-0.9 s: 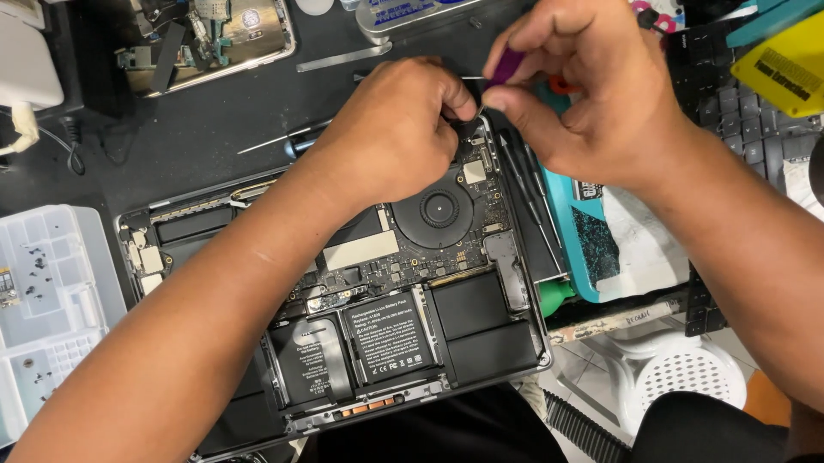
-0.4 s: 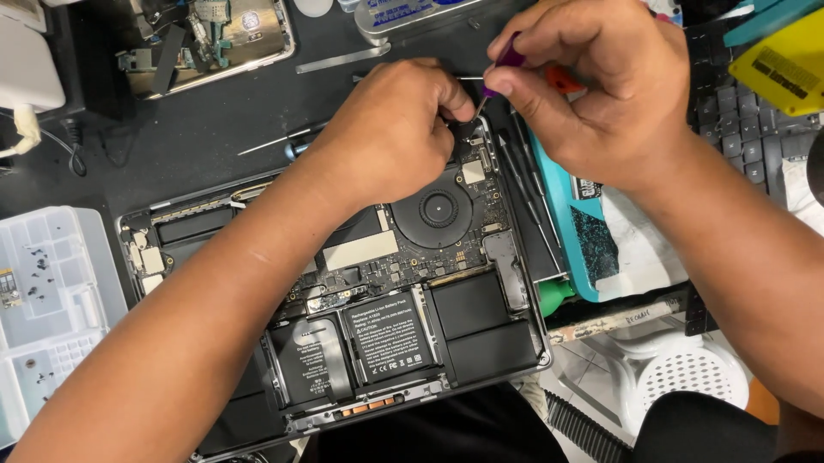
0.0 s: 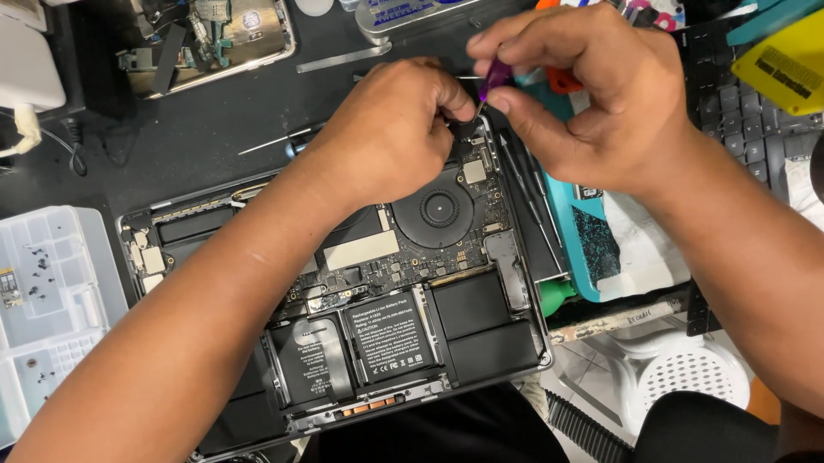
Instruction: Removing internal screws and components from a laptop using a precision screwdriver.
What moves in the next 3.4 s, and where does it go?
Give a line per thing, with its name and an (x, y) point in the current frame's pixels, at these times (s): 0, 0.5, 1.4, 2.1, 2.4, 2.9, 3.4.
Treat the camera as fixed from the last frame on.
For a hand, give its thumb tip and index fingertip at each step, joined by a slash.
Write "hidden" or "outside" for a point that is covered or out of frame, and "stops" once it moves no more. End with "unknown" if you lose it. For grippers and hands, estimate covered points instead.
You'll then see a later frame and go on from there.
purple-handled precision screwdriver: (494, 80) (496, 78) (513, 70) (488, 79) (487, 77) (491, 80) (551, 31)
left hand: (432, 121)/(470, 117) (434, 119)/(474, 113) (441, 89)/(450, 89) (421, 152)/(449, 144) (418, 156)/(455, 137) (421, 173)/(449, 156) (429, 168)/(453, 143)
right hand: (491, 89)/(523, 51) (481, 89)/(511, 57) (480, 89)/(542, 63) (491, 76)/(518, 55) (486, 73)/(505, 54) (493, 68)/(512, 57) outside

